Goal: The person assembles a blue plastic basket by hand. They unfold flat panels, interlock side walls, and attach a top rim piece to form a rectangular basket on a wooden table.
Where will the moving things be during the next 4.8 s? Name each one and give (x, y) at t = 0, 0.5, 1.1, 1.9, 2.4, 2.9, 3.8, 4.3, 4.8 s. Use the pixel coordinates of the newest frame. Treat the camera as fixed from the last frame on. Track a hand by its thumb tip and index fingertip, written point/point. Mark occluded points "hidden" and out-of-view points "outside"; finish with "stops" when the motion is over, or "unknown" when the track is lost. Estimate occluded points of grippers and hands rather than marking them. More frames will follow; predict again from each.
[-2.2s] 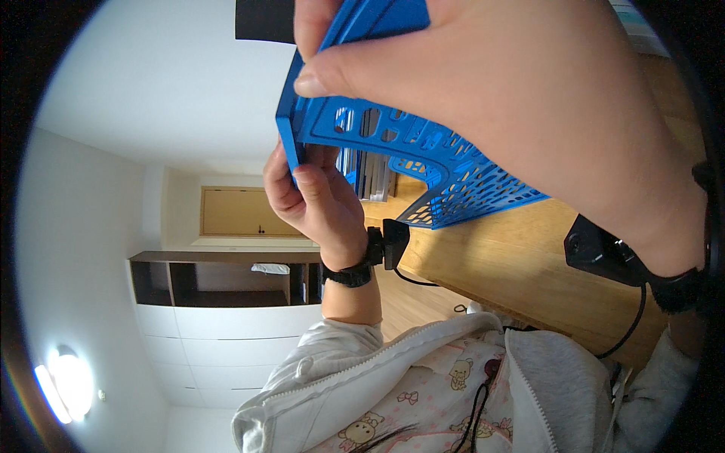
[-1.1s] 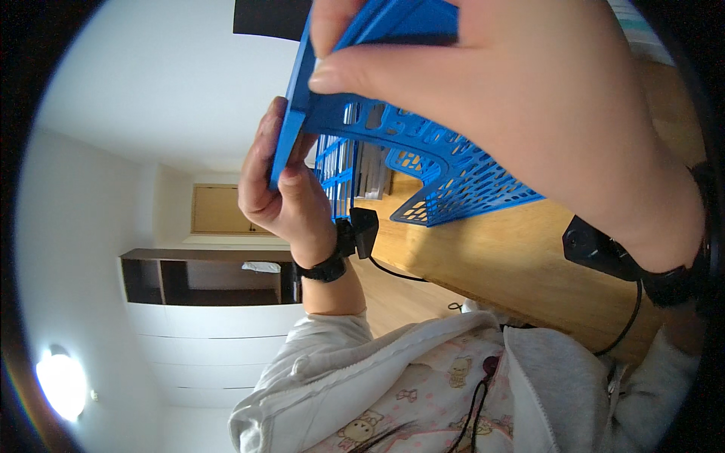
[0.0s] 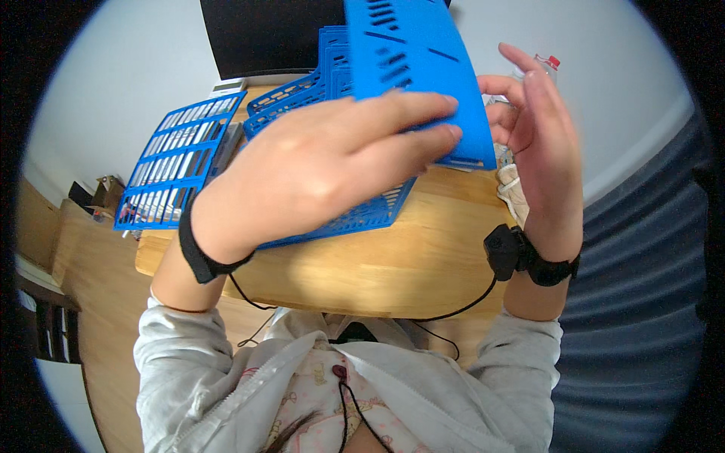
long blue slotted panel: (408, 51) (511, 61) (495, 78) (480, 96) (479, 100) (468, 90) (463, 89) (462, 86) (472, 79)
blue perforated rack with dividers: (323, 119) (323, 119) (318, 146) (309, 169) (312, 170) (304, 171) (301, 171) (300, 173) (286, 167)
left hand: (399, 168)/(443, 133) (398, 119)/(399, 59) (420, 148)/(422, 136) (431, 161)/(429, 151) (433, 161)/(432, 152) (431, 161)/(430, 150) (428, 160)/(427, 150) (429, 160)/(426, 148) (400, 141)/(405, 143)
right hand: (524, 72)/(497, 47) (536, 90)/(517, 87) (513, 107)/(481, 99) (499, 114)/(484, 116) (502, 118)/(490, 121) (498, 116)/(481, 110) (496, 119)/(485, 114) (503, 120)/(493, 116) (509, 102)/(499, 103)

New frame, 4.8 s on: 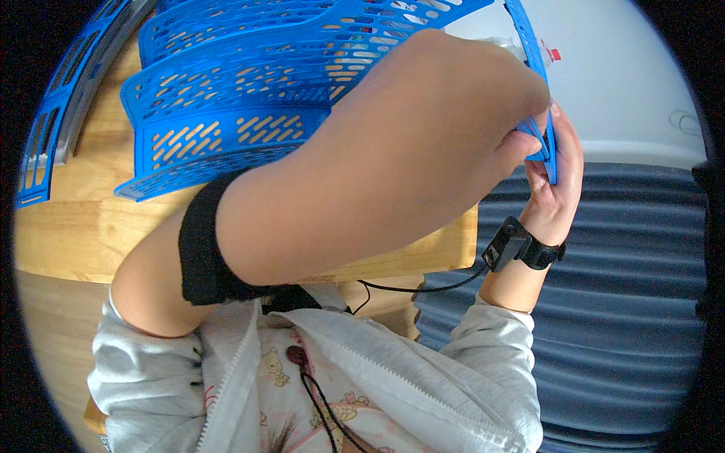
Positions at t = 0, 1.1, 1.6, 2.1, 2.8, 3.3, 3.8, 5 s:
long blue slotted panel: (532, 54) (502, 32) (516, 37) (537, 44) (549, 70) (542, 69) (548, 71) (542, 58)
blue perforated rack with dividers: (274, 77) (262, 84) (265, 86) (263, 86) (270, 82) (268, 83) stops
left hand: (528, 139)/(517, 135) (526, 149)/(504, 134) (523, 162)/(525, 142) (525, 158)/(533, 133) (509, 154)/(517, 140) (497, 160)/(505, 141) (505, 165)/(511, 148) (510, 162)/(516, 147)
right hand: (561, 110)/(541, 94) (537, 123)/(513, 90) (544, 143)/(530, 116) (563, 151)/(561, 121) (575, 150)/(568, 120) (563, 128)/(547, 110) (565, 134)/(551, 120) (564, 132)/(555, 123)

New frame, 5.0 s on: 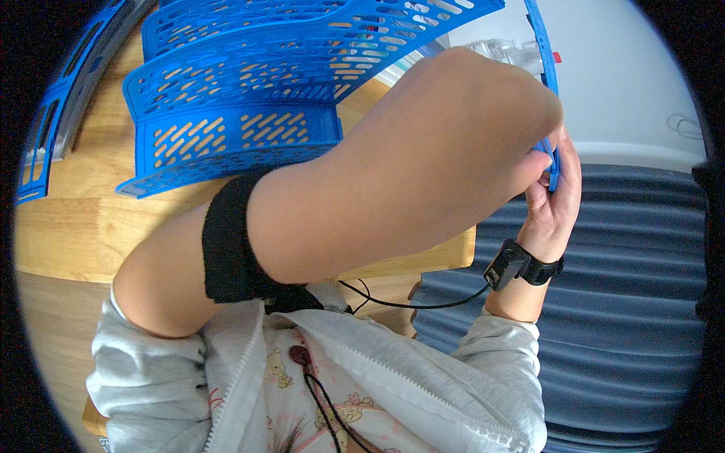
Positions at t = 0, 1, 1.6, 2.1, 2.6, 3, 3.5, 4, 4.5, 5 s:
long blue slotted panel: (546, 59) (565, 68) (547, 77) (554, 55) (543, 28) (535, 28) (529, 19) (535, 29) (537, 23) (518, 9)
blue perforated rack with dividers: (276, 77) (276, 77) (286, 70) (294, 31) (287, 25) stops
left hand: (523, 158)/(528, 143) (530, 159)/(535, 140) (515, 162)/(511, 138) (508, 98)/(507, 78) (565, 208)/(466, 19) (504, 109)/(474, 65) (464, 112)/(467, 104) (460, 125)/(470, 108) (461, 127)/(470, 113) (463, 132)/(473, 121)
right hand: (568, 131)/(559, 123) (566, 156)/(572, 120) (567, 128)/(550, 110) (567, 109)/(547, 84) (555, 84)/(531, 53) (551, 92)/(524, 56) (546, 85)/(524, 52) (551, 94)/(524, 58) (551, 87)/(524, 54) (542, 77)/(513, 41)

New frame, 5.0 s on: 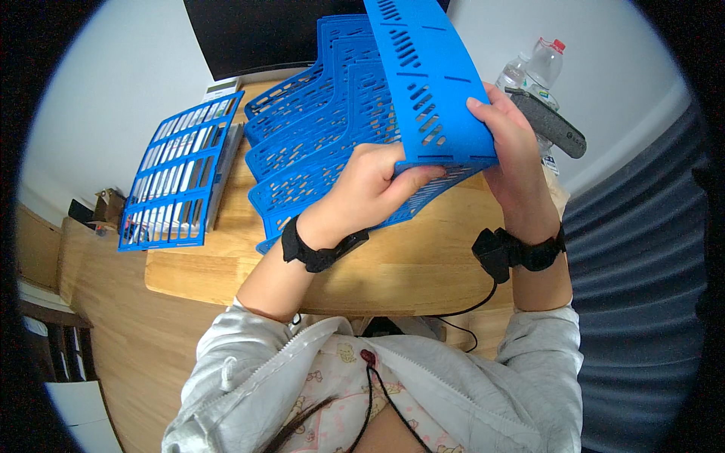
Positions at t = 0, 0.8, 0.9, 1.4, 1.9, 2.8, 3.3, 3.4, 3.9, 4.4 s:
long blue slotted panel: (428, 59) (418, 58) (417, 56) (418, 66) (420, 63) (424, 56) (431, 60) (430, 61) (435, 68) (441, 92)
blue perforated rack with dividers: (333, 142) (332, 128) (333, 127) (329, 127) (329, 143) (329, 143) (329, 143) (329, 143) (332, 145) (330, 152)
left hand: (432, 174)/(440, 162) (413, 184)/(414, 163) (412, 181)/(411, 166) (407, 181)/(404, 161) (171, 50)/(213, 18) (194, 48)/(233, 39) (286, 41)/(291, 54) (297, 82)/(296, 89) (314, 173)/(329, 164) (316, 189)/(322, 187)
right hand: (473, 95)/(453, 81) (474, 97)/(449, 81) (477, 96)/(451, 82) (454, 72)/(439, 79) (453, 73)/(439, 69) (460, 73)/(447, 67) (465, 77)/(455, 67) (463, 77)/(453, 65) (469, 83)/(459, 74) (475, 117)/(466, 100)

